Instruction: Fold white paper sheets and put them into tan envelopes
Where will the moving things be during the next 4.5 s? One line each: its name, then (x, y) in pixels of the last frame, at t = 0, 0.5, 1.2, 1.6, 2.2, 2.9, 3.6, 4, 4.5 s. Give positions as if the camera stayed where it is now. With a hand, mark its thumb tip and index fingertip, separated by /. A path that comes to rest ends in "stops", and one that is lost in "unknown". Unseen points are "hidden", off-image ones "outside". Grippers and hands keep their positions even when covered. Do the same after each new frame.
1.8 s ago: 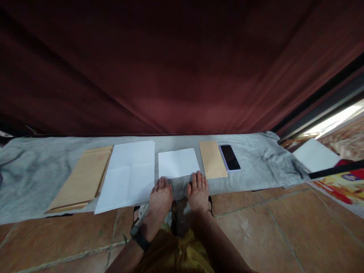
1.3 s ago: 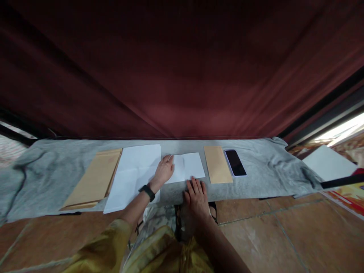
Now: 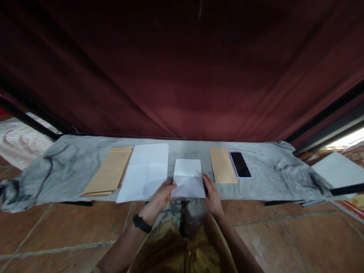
left hand: (178, 188)/(177, 183) (172, 196)/(173, 190) (171, 191)/(179, 182) (174, 184)/(177, 182) (176, 178)/(176, 182) (177, 177)/(175, 181) (176, 177)/(174, 181) (175, 177)/(174, 175) (194, 192)/(194, 180)
right hand: (206, 192)/(203, 176) (204, 194)/(199, 181) (205, 193)/(199, 181) (203, 183)/(200, 179) (202, 178)/(202, 178) stops

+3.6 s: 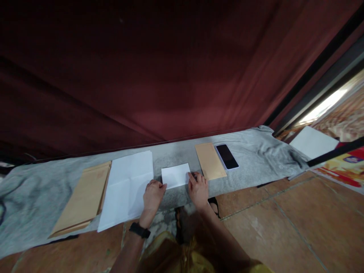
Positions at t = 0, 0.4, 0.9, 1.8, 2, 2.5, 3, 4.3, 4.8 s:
left hand: (164, 185)/(163, 190) (163, 186)/(162, 184) (185, 197)/(184, 184) (185, 200)/(178, 186) (182, 201)/(179, 187) (179, 203)/(175, 188) (181, 200)/(170, 189) (186, 198)/(183, 185) (182, 201)/(174, 188)
right hand: (191, 182)/(189, 173) (192, 182)/(188, 174) (191, 182)/(189, 174) (191, 182)/(189, 174) (186, 186)/(184, 177) (180, 194)/(177, 184) (185, 192)/(182, 182) (184, 182)/(182, 173) (185, 193)/(181, 185)

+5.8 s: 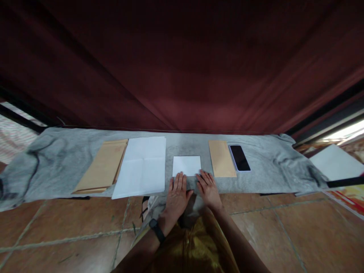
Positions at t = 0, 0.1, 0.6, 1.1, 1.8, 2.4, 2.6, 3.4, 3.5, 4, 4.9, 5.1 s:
folded white paper sheet: (187, 165) (187, 166) (187, 165) (187, 165) (187, 164) (188, 166) (187, 166) (187, 162) (190, 156) (190, 172) (194, 167) (192, 168)
left hand: (190, 190)/(186, 176) (189, 190)/(184, 176) (189, 184)/(183, 172) (193, 172)/(192, 162) (199, 169)/(198, 159) (189, 171)/(184, 160) (186, 173)/(183, 162) (181, 171)/(176, 160) (177, 168)/(173, 159) (186, 174)/(184, 168) (184, 168)/(189, 161) (191, 189)/(192, 178)
right hand: (198, 184)/(195, 176) (199, 184)/(196, 175) (201, 184)/(197, 175) (201, 184)/(196, 175) (201, 183)/(197, 174) (200, 184)/(195, 175) (198, 181)/(194, 172) (198, 158)/(197, 160) (201, 158)/(200, 159) (192, 189)/(184, 183) (203, 172)/(204, 172) (202, 173)/(201, 172)

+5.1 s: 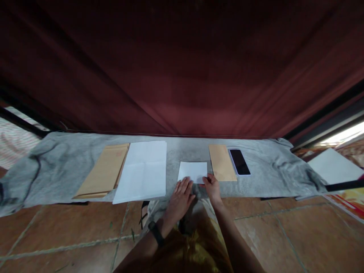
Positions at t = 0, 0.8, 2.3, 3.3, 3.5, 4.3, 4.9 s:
left hand: (192, 194)/(193, 183) (195, 197)/(191, 182) (185, 178)/(186, 169) unknown
right hand: (203, 177)/(202, 176) (204, 177)/(202, 177) (203, 195)/(201, 183) (205, 186)/(205, 176) (206, 180)/(201, 176) (202, 181)/(199, 181) (203, 187)/(200, 181)

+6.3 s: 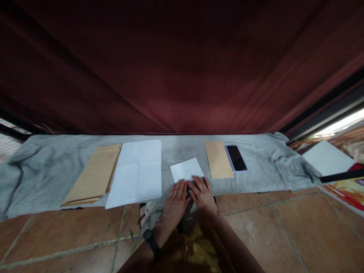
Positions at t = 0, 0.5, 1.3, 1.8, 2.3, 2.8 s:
left hand: (187, 197)/(188, 185) (185, 200)/(184, 186) (177, 171)/(175, 163) (175, 169)/(174, 171) (187, 189)/(191, 190) (177, 183)/(176, 176)
right hand: (192, 191)/(187, 183) (200, 188)/(197, 177) (196, 188)/(194, 178) (197, 188)/(194, 177) (197, 180)/(191, 177) (195, 185)/(192, 183)

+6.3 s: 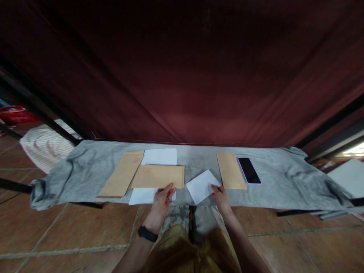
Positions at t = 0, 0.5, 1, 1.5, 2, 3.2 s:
folded white paper sheet: (203, 187) (206, 189) (203, 185) (201, 182) (203, 181) (201, 194)
left hand: (174, 184)/(169, 187) (178, 197)/(177, 174) (178, 197)/(183, 172) (177, 197)/(185, 172) (183, 177)/(184, 172) (192, 201)/(192, 196)
right hand: (211, 185)/(212, 185) (215, 187)/(216, 188) (211, 183)/(211, 183) (208, 182)/(208, 180) (212, 182)/(211, 182) (207, 194)/(206, 192)

